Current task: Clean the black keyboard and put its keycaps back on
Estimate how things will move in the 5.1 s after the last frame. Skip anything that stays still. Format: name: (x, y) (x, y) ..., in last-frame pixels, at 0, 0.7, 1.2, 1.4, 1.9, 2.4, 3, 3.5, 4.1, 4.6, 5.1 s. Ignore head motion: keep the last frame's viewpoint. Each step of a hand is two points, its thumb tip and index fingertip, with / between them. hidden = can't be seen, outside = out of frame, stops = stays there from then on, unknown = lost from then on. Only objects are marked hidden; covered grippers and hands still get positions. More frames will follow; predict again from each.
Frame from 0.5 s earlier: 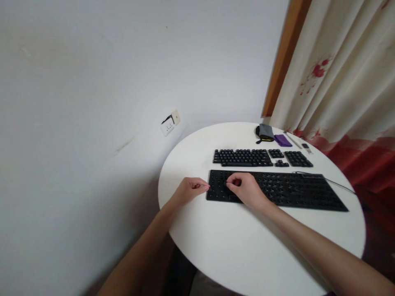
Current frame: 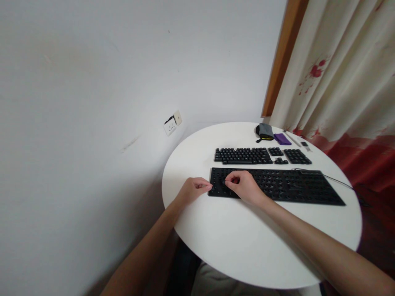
small black keycap: (225, 182) (224, 183) (223, 184) (223, 185) (223, 186) (219, 189) stops
left hand: (211, 187)/(212, 189) (212, 190)/(214, 189) (212, 190)/(213, 191) (212, 189)/(214, 190) (212, 190)/(213, 192) (213, 191)/(215, 192) (213, 191)/(214, 192) (211, 190)/(214, 191) (202, 188)/(214, 192) (203, 189)/(213, 192) (226, 158)/(227, 158)
right hand: (227, 183)/(226, 185) (227, 184)/(226, 186) (226, 186)/(225, 188) (226, 186)/(224, 188) (225, 187)/(224, 188) (221, 189)/(219, 191) (220, 192)/(219, 196) (221, 193)/(219, 196) (228, 189)/(219, 194) (229, 190)/(218, 195) (243, 170)/(236, 173)

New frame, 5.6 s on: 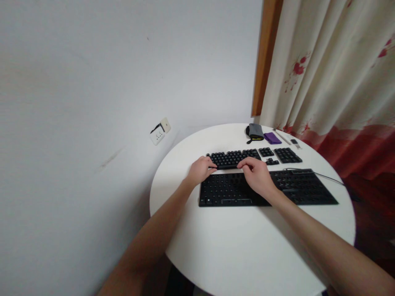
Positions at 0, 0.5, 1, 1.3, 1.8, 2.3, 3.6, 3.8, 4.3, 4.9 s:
black spacebar keycap: (228, 167) (228, 167) (228, 167) (228, 167) (228, 167) (228, 167) (230, 168) (229, 168) (228, 170) (237, 191)
small black keycap: (215, 169) (214, 170) (217, 199) stops
left hand: (216, 170)/(218, 168) (214, 171)/(215, 171) (217, 199)/(217, 198) (217, 200)/(217, 199) (215, 203)/(219, 200) (217, 202)/(219, 201) (219, 169)/(222, 167) (219, 169)/(222, 166) (219, 170)/(221, 169) (225, 192)/(225, 191)
right hand: (246, 166)/(238, 169) (246, 166)/(237, 167) (247, 165)/(239, 167) (247, 165)/(238, 168) (246, 166)/(238, 169) (244, 167)/(236, 170) (240, 166)/(238, 168) (239, 168)/(237, 170) (239, 167)/(236, 170) (249, 189)/(247, 193)

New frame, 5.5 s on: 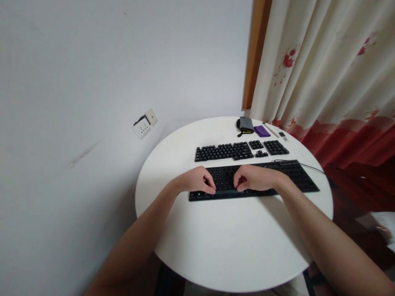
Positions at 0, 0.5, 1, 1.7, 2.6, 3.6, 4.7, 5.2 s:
black spacebar keycap: (226, 192) (227, 193) (227, 193) (227, 193) (228, 194) (230, 195) (215, 197) (215, 197)
left hand: (214, 193)/(214, 191) (215, 195)/(215, 192) (214, 196)/(214, 193) (218, 194)/(218, 192) (218, 193)/(214, 190) (224, 192)/(215, 187) (234, 191)/(231, 165) (231, 202)/(234, 167)
right hand: (239, 191)/(237, 192) (240, 192)/(236, 192) (241, 192)/(236, 192) (242, 193)/(239, 192) (240, 193)/(243, 185) (236, 189)/(242, 183) (243, 174)/(247, 179) (251, 170)/(249, 174)

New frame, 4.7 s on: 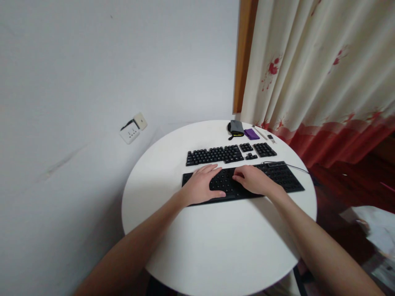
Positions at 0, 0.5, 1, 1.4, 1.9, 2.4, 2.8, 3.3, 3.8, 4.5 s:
black keyboard: (242, 183) (241, 184) (234, 187) (232, 189) stops
small black keycap: (226, 161) (226, 161) (226, 161) (226, 161) (226, 161) (227, 165) (228, 167) (226, 194) (223, 199) (225, 201)
left hand: (224, 195)/(222, 169) (223, 206)/(225, 170) (211, 208)/(218, 171) (214, 195)/(214, 167) (210, 169)/(211, 168) (212, 171)/(214, 171) (218, 179)/(221, 178) (222, 190)/(223, 191) (220, 192)/(221, 194) (222, 200)/(225, 201)
right hand: (234, 177)/(237, 182) (241, 173)/(239, 177) (231, 176)/(233, 182) (230, 174)/(230, 178) (235, 158)/(233, 157) (229, 165)/(229, 165) (230, 166)/(228, 167) (228, 196)/(227, 196) (226, 199)/(225, 201) (230, 200)/(228, 207)

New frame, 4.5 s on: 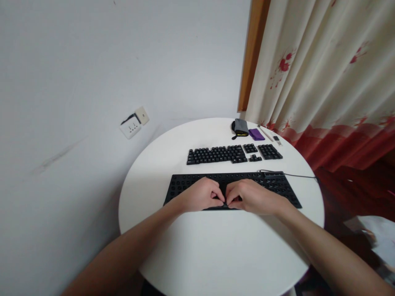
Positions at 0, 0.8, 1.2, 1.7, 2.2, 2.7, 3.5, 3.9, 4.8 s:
small black keycap: (235, 162) (235, 162) (235, 162) (235, 162) (235, 162) (234, 165) (241, 191) (237, 202) (236, 204)
left hand: (223, 204)/(226, 205) (224, 202)/(227, 205) (224, 198)/(225, 202) (230, 158)/(233, 160) (233, 164)/(235, 160) (234, 164)/(235, 164) (237, 191)/(236, 190) (236, 200)/(236, 199) (234, 204)/(239, 202)
right hand: (232, 205)/(229, 212) (234, 203)/(229, 209) (238, 185)/(235, 189) (241, 171)/(237, 172) (243, 161)/(240, 158) (242, 164)/(239, 163) (244, 161)/(242, 160) (245, 163)/(242, 162) (243, 164)/(241, 163)

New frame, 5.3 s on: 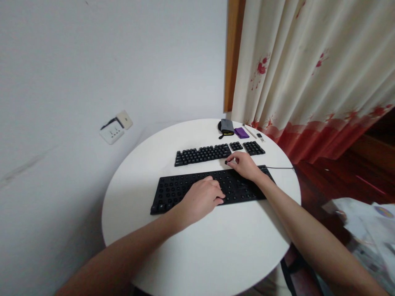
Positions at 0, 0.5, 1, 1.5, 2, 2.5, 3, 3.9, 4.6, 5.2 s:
small black keycap: (226, 163) (225, 163) (226, 163) (226, 163) (228, 196) (226, 201) (225, 201) (230, 201) stops
left hand: (223, 200)/(225, 200) (223, 201)/(224, 200) (221, 194)/(222, 196) (222, 197)/(224, 200) (223, 197)/(225, 198) (223, 197)/(225, 198) (223, 197)/(226, 198) (219, 193)/(230, 197) (221, 190)/(231, 193) (230, 157)/(231, 156)
right hand: (228, 162)/(227, 162) (228, 164)/(226, 163) (228, 163)/(226, 163) (228, 163)/(227, 163) (230, 195)/(228, 196) (231, 199)/(227, 201) (234, 202)/(226, 202) (243, 198)/(231, 199) (244, 196)/(235, 199) (250, 191)/(243, 195)

